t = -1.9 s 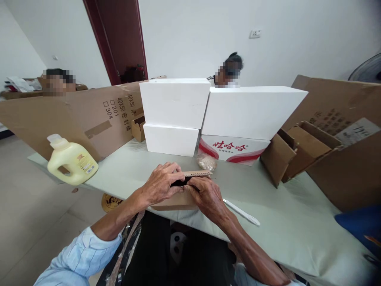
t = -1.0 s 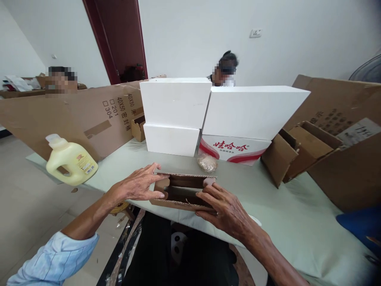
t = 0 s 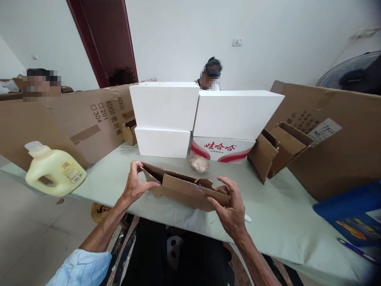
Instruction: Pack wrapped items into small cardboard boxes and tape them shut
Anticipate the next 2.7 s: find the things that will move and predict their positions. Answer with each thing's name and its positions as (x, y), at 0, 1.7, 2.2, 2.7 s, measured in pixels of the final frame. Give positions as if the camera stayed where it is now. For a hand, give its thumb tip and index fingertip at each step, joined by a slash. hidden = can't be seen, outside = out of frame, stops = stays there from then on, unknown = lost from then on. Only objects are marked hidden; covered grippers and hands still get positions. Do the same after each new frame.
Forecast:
small brown cardboard box: (185, 188) (329, 147) (288, 153) (296, 151)
right hand: (208, 194)/(217, 179) (328, 170)/(328, 174) (282, 165)/(288, 166) (284, 171)/(291, 170)

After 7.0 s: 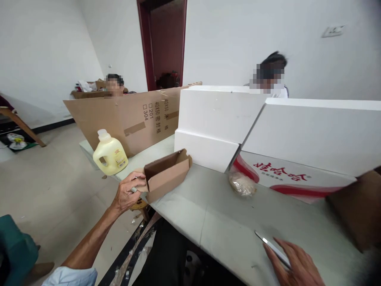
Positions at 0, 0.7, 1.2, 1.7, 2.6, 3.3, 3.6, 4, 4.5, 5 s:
small brown cardboard box: (167, 175) (203, 219) (213, 222) (219, 234) (224, 242) (208, 235) (207, 233) (207, 231) (207, 233) (210, 233)
strip of clear tape: hidden hidden hidden (219, 227) (221, 220) (281, 192) (259, 182) (239, 187) (237, 188) hidden
left hand: (139, 187)/(146, 186) (171, 193)/(173, 178) (174, 218)/(191, 205) (179, 238)/(192, 193) (182, 244)/(199, 202) (167, 235)/(186, 205) (167, 232)/(185, 203) (167, 230)/(184, 202) (167, 231)/(185, 202) (169, 234)/(187, 201)
right hand: (269, 249)/(270, 239) (230, 228)/(228, 207) (239, 220)/(232, 223) (273, 230)/(264, 217) (229, 219)/(224, 223) (292, 193)/(285, 193) (266, 186)/(260, 185) (246, 193)/(241, 190) (240, 196)/(239, 192) (240, 191)/(240, 190)

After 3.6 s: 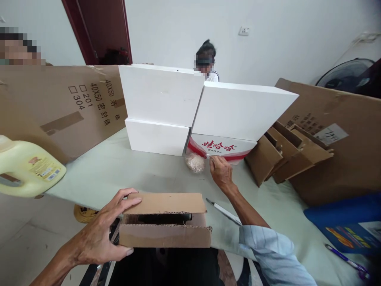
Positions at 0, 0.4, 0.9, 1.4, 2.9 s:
strip of clear tape: (207, 156) (194, 164) (192, 165) hidden hidden
left hand: (123, 238)/(139, 199) (123, 235)/(139, 198) (123, 237)/(139, 199) (126, 239)/(141, 197) (126, 256)/(153, 198)
right hand: (210, 159)/(207, 159) (198, 168)/(195, 167) (194, 172)/(193, 168) (194, 167)/(194, 166) (185, 250)/(182, 244)

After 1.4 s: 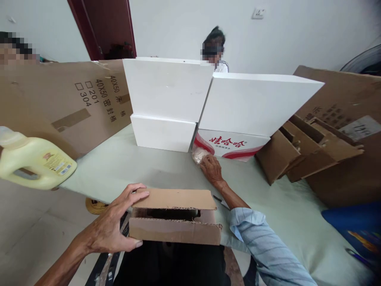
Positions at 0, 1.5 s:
left hand: (134, 233)/(148, 194) (134, 250)/(160, 195)
right hand: (201, 164)/(201, 163) (193, 249)/(189, 242)

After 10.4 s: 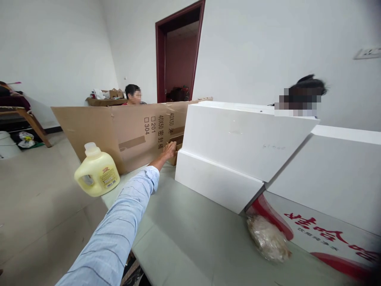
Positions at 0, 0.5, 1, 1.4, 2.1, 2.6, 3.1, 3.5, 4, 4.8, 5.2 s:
small brown cardboard box: (174, 153) (151, 172) (172, 257) outside outside outside outside outside outside outside outside
left hand: (179, 151)/(177, 147) (139, 175)/(137, 178) (131, 267)/(128, 273) outside outside/(158, 259) outside outside/(168, 240) outside/(173, 247) outside/(177, 271) outside/(177, 282) outside/(177, 285)

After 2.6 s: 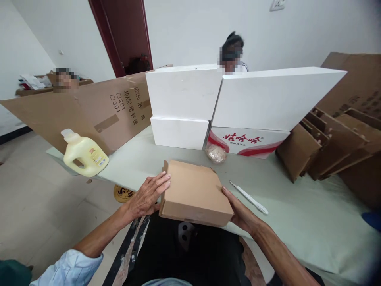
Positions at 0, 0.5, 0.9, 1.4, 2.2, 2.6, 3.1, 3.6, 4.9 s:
small brown cardboard box: (194, 195) (193, 183) (188, 179) (189, 181) (190, 183) (189, 184) (194, 188) (193, 187) (185, 189)
white utility knife: (250, 198) (250, 198) (241, 192) (160, 189) hidden hidden hidden (197, 208) hidden
left hand: (163, 202)/(170, 183) (168, 204)/(159, 164) (168, 199)/(163, 165) (170, 202)/(166, 170) (170, 205)/(166, 172) (170, 206)/(167, 173) (171, 208)/(170, 175) (169, 207)/(167, 174) (164, 211)/(166, 175)
right hand: (221, 186)/(208, 191) (232, 191)/(228, 193) (252, 197)/(252, 200) (221, 191)/(219, 188) (216, 190)/(215, 190) (213, 187)/(217, 189) (219, 187)/(225, 192) (233, 190)/(236, 193) (191, 183)/(189, 183)

